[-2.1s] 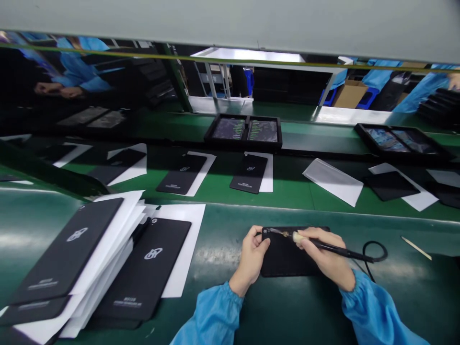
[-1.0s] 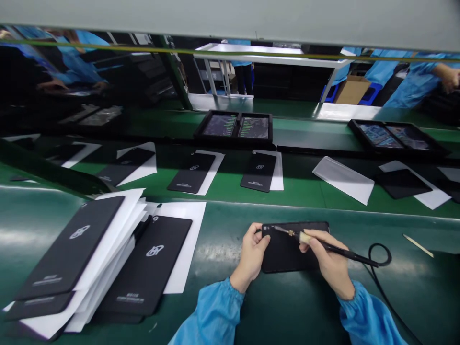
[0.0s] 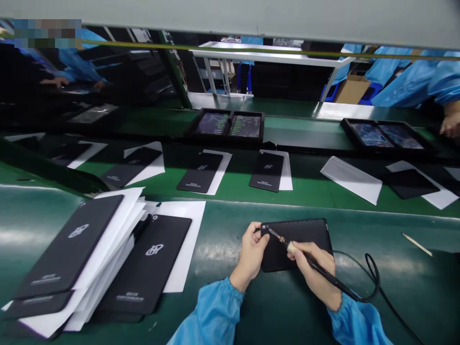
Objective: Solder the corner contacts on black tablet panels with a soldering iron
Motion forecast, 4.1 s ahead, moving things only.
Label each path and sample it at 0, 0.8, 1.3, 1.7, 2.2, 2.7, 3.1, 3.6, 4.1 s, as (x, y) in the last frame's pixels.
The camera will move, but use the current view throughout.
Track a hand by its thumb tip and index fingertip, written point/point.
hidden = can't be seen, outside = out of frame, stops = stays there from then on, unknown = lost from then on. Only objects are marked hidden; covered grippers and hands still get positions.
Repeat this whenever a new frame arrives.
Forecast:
corded soldering iron: (309, 260) (323, 218) (290, 180) (279, 174) (356, 174) (345, 223) (345, 230) (317, 254) (311, 252)
black tablet panel: (295, 244) (327, 234) (375, 189) stops
black tablet panel: (267, 171) (267, 171) (267, 171) (282, 168) (317, 176) (296, 244) (295, 243) (292, 244) (291, 244)
left hand: (273, 235)/(266, 230) (277, 233)/(271, 226) (276, 234)/(272, 229) (275, 235)/(272, 230) (265, 228)/(262, 222) (270, 232)/(266, 223) (272, 233)/(266, 228) stops
right hand: (296, 252)/(291, 247) (317, 211)/(308, 211) (280, 184)/(283, 178) (264, 184)/(271, 179) (343, 176)/(338, 173) (329, 222)/(324, 210) (337, 225)/(329, 218) (304, 251)/(300, 248) (298, 250)/(291, 246)

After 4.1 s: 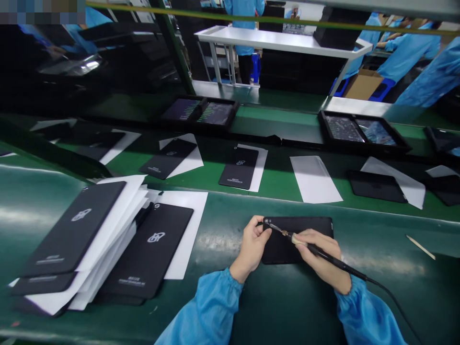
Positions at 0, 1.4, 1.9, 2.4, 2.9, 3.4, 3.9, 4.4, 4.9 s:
corded soldering iron: (313, 249) (314, 237) (314, 240) (314, 243) (317, 249) (314, 251) (316, 253) (317, 222) (317, 178)
black tablet panel: (296, 241) (296, 242) (297, 243) (297, 243) (298, 242) (300, 242) (302, 242) (308, 240) (353, 181)
right hand: (300, 246)/(294, 242) (299, 236)/(292, 232) (300, 238)/(296, 236) (299, 240)/(295, 237) (305, 244)/(301, 241) (302, 244)/(296, 240) (305, 245)/(299, 242) (314, 216)/(305, 216) (312, 181)/(306, 173)

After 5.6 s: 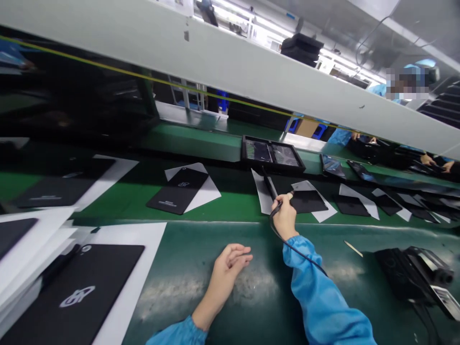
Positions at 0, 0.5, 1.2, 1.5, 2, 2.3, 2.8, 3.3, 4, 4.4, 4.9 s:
corded soldering iron: (282, 202) (303, 234) (297, 254) (282, 269) (280, 266) (279, 263) (279, 256) (283, 259) (284, 262) (282, 267) (280, 268)
black tablet panel: (270, 187) (280, 258) (264, 260) (260, 260) (261, 261) (262, 261) (260, 262) (262, 263) stops
left hand: (247, 255)/(244, 251) (235, 246)/(234, 238) (244, 255)/(237, 251) stops
right hand: (276, 201)/(276, 200) (296, 232)/(295, 238) (286, 248)/(281, 247) (269, 269)/(265, 267) (267, 267)/(262, 265) (267, 265)/(261, 263) (267, 259)/(261, 257) (269, 262)/(263, 259) (270, 261)/(266, 259) (268, 263)/(264, 263) (267, 263)/(263, 264)

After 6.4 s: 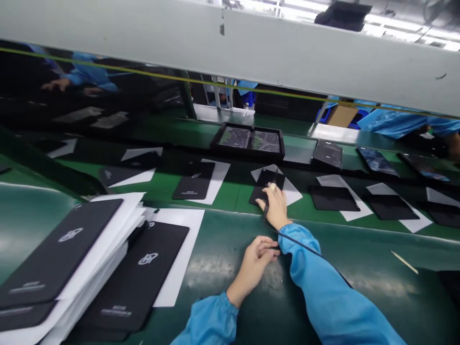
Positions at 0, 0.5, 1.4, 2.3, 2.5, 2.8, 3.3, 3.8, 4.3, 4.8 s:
corded soldering iron: (271, 193) (267, 197) (336, 234) (310, 266) (310, 264) (309, 262) (310, 255) (312, 257) (314, 257) (311, 263)
black tablet panel: (267, 187) (270, 192) (299, 255) (294, 256) stops
left hand: (277, 250)/(273, 245) (277, 253)/(274, 249) (267, 241)/(265, 235) (273, 246)/(267, 241) stops
right hand: (261, 199)/(262, 193) (258, 205)/(261, 200) (326, 227)/(323, 230) (297, 264)/(291, 259) (298, 263)/(291, 258) (298, 262)/(290, 257) (299, 256)/(290, 252) (299, 258)/(291, 252) (300, 255)/(294, 252) (300, 257)/(293, 255)

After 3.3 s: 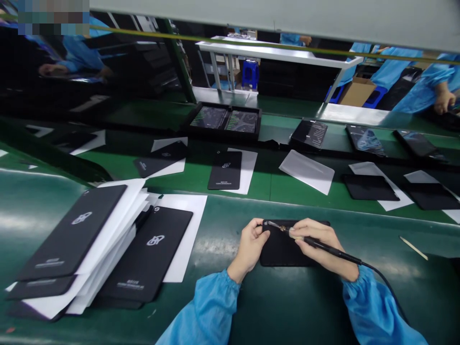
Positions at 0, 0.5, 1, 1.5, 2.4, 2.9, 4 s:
corded soldering iron: (310, 241) (312, 243) (315, 244) (311, 249) (311, 224) (327, 175) (330, 172)
black tablet panel: (293, 243) (294, 244) (295, 243) (295, 242) (296, 242) (310, 182) (358, 184)
black tablet panel: (225, 170) (225, 170) (225, 170) (225, 170) (225, 170) (225, 170) (292, 171)
left hand: (274, 232)/(268, 227) (274, 233)/(268, 228) (274, 232)/(267, 227) (274, 231)/(267, 227) (275, 231)/(269, 226) (277, 233)/(272, 226) (259, 221)/(252, 215)
right hand: (299, 241)/(291, 237) (299, 243)/(291, 238) (300, 241)/(295, 237) (300, 243)/(294, 240) (304, 228)/(295, 222) (320, 168)/(316, 164) (328, 168)/(321, 167)

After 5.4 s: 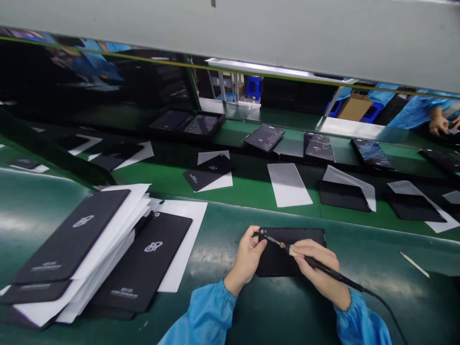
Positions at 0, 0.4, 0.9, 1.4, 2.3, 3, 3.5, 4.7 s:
corded soldering iron: (310, 261) (306, 260) (309, 259) (307, 248) (305, 250) (306, 261) (296, 273) (255, 186)
black tablet panel: (289, 252) (289, 253) (289, 253) (288, 253) (289, 254) (291, 251) (292, 249) (315, 195)
right hand: (298, 258)/(294, 256) (294, 257)/(287, 254) (296, 256)/(289, 255) (294, 247)/(288, 246) (292, 249)/(287, 248) (295, 252)/(290, 253) (286, 266)/(280, 261) (246, 193)/(248, 187)

